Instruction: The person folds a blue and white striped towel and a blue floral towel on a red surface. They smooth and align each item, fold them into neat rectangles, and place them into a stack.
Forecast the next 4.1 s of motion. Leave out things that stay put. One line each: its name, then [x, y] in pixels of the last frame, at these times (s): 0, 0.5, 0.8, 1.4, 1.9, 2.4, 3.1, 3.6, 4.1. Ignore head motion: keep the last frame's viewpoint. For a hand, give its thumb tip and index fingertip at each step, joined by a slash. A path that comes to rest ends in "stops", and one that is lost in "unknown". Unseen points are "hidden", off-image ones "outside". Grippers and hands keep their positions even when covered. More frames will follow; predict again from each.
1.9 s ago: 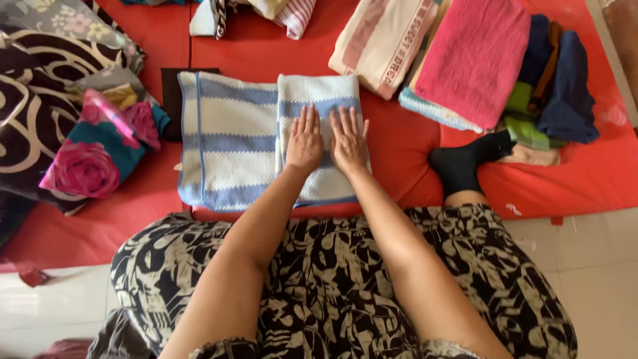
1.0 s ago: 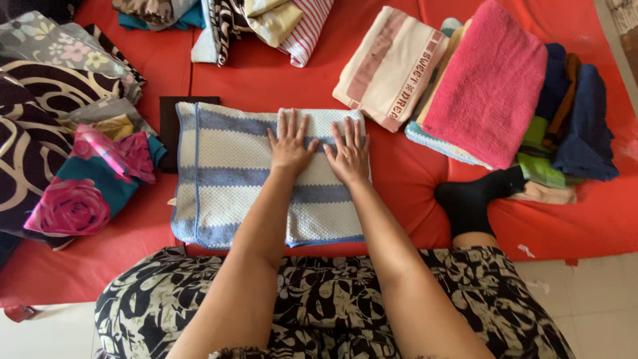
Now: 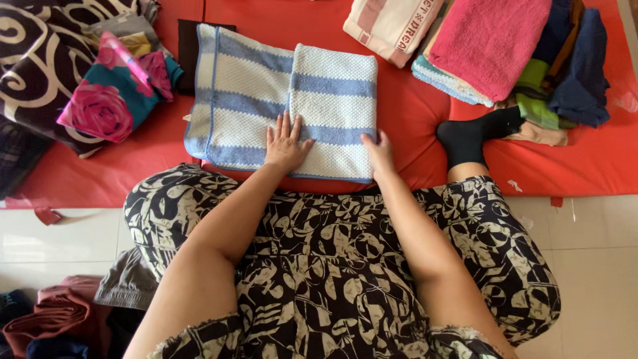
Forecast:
blue and white striped towel: [282, 108] [312, 112] [319, 111] [319, 111] [319, 111] [319, 111] [313, 102] [306, 106] [266, 90]
left hand: [312, 140]/[298, 114] [314, 141]/[302, 111] [282, 144]/[257, 114] [301, 144]/[290, 114] [283, 105]/[273, 78] [283, 105]/[266, 76] [317, 122]/[308, 104] [323, 118]/[321, 110] [239, 95]/[221, 99]
right hand: [363, 137]/[375, 131] [356, 127]/[372, 106] [290, 151]/[293, 125] [289, 112]/[302, 87] [272, 75]/[278, 55] [250, 65]/[254, 39] [400, 136]/[413, 134] [349, 140]/[358, 109] [226, 152]/[232, 126]

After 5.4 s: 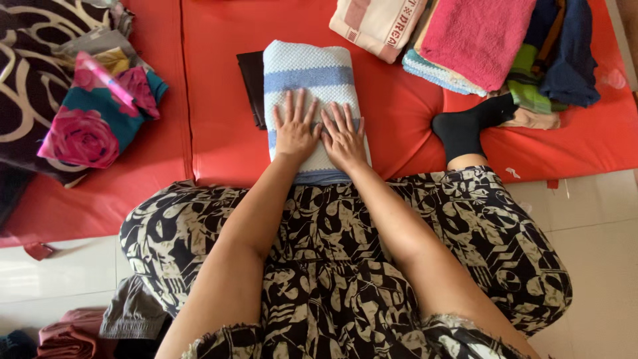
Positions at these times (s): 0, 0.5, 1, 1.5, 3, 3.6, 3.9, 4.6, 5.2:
blue and white striped towel: [314, 112] [314, 112] [314, 112] [318, 116] [327, 127] [327, 127] [327, 127] [327, 127] [321, 125]
left hand: [320, 124]/[315, 97] [314, 80]/[307, 51] [309, 67]/[290, 42] [261, 96]/[245, 87] [320, 132]/[305, 101] [338, 108]/[318, 76] [326, 104]/[314, 80] [314, 102]/[298, 77] [312, 100]/[297, 74]
right hand: [323, 133]/[322, 109] [320, 85]/[318, 62] [321, 70]/[328, 45] [346, 95]/[364, 90] [326, 123]/[332, 95] [324, 110]/[325, 86] [322, 107]/[324, 83] [366, 87]/[388, 70] [387, 80]/[384, 91]

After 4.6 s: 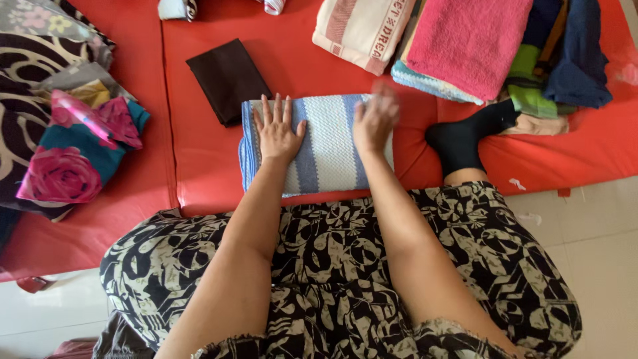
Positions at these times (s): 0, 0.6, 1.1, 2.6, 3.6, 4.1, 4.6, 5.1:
left hand: [305, 121]/[286, 96] [302, 119]/[285, 93] [300, 118]/[283, 93] [331, 160]/[325, 131] [277, 168]/[253, 142] [276, 167]/[254, 142] [277, 167]/[255, 141] [286, 152]/[262, 126]
right hand: [358, 101]/[380, 82] [381, 90]/[380, 100] [381, 82]/[390, 79] [330, 164]/[338, 133] [293, 185]/[292, 155] [335, 166]/[346, 135] [271, 171]/[272, 138] [327, 132]/[338, 107]

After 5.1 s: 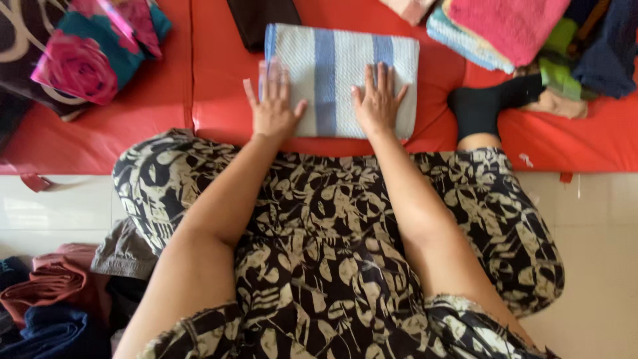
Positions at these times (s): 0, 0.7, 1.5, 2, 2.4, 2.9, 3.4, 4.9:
blue and white striped towel: [341, 83] [341, 83] [385, 86] [328, 82] [331, 80] [331, 80] [331, 80] [327, 106]
left hand: [307, 98]/[287, 67] [312, 65]/[297, 40] [345, 123]/[345, 113] [296, 68]/[278, 37] [322, 90]/[314, 61] [333, 143]/[332, 111] [332, 122]/[310, 91] [305, 74]/[279, 47]
right hand: [351, 86]/[367, 62] [347, 73]/[359, 40] [364, 116]/[374, 92] [321, 104]/[323, 80] [324, 116]/[328, 86] [320, 134]/[321, 106] [347, 111]/[357, 84] [360, 96]/[384, 75]

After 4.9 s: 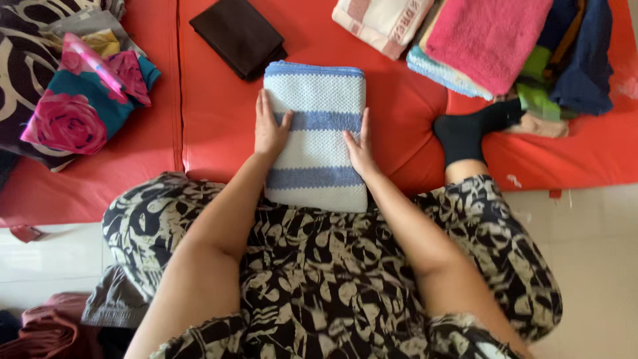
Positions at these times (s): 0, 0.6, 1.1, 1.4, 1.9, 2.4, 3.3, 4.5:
blue and white striped towel: [315, 136] [320, 140] [412, 50] outside [502, 19] [514, 9] stops
blue and pink floral towel: [88, 98] [88, 98] [88, 98] [88, 98] [88, 98] [88, 98] [127, 85] [345, 100]
left hand: [290, 111]/[262, 87] [286, 142]/[287, 145] [399, 50]/[390, 14] outside [485, 11]/outside [464, 37]/[455, 22] [115, 99]/[74, 93] [311, 117]/[316, 116]
right hand: [346, 128]/[368, 106] [357, 160]/[345, 160] [473, 83]/[480, 62] [600, 35]/[632, 5] [549, 41]/[565, 34] [530, 40]/[589, 12] [135, 101]/[122, 81] [341, 119]/[344, 110]

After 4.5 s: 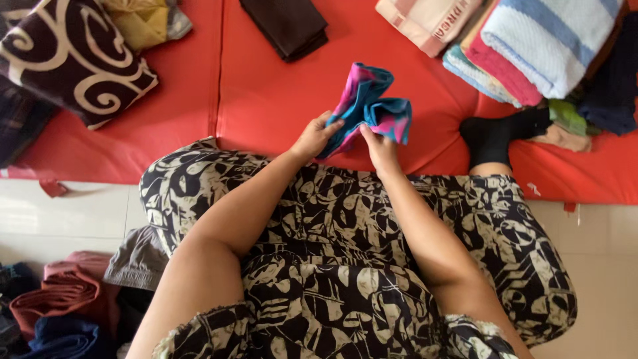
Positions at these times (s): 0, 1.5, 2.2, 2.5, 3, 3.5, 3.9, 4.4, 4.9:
blue and pink floral towel: [366, 108] [340, 112] [305, 108] [335, 110] [337, 113] [354, 108] [348, 98] [361, 109] [340, 97]
left hand: [338, 121]/[342, 121] [280, 91]/[259, 79] [319, 113]/[309, 111] [336, 124]/[336, 123] [317, 98]/[329, 108] [281, 83]/[298, 88] [307, 95]/[311, 103] [284, 76]/[286, 77] [347, 116]/[351, 98]
right hand: [368, 127]/[371, 118] [423, 100]/[427, 99] [357, 139]/[342, 143] [351, 123]/[354, 132] [363, 120]/[358, 115] [420, 101]/[415, 96] [396, 114]/[381, 121] [438, 109]/[435, 103] [342, 125]/[344, 122]

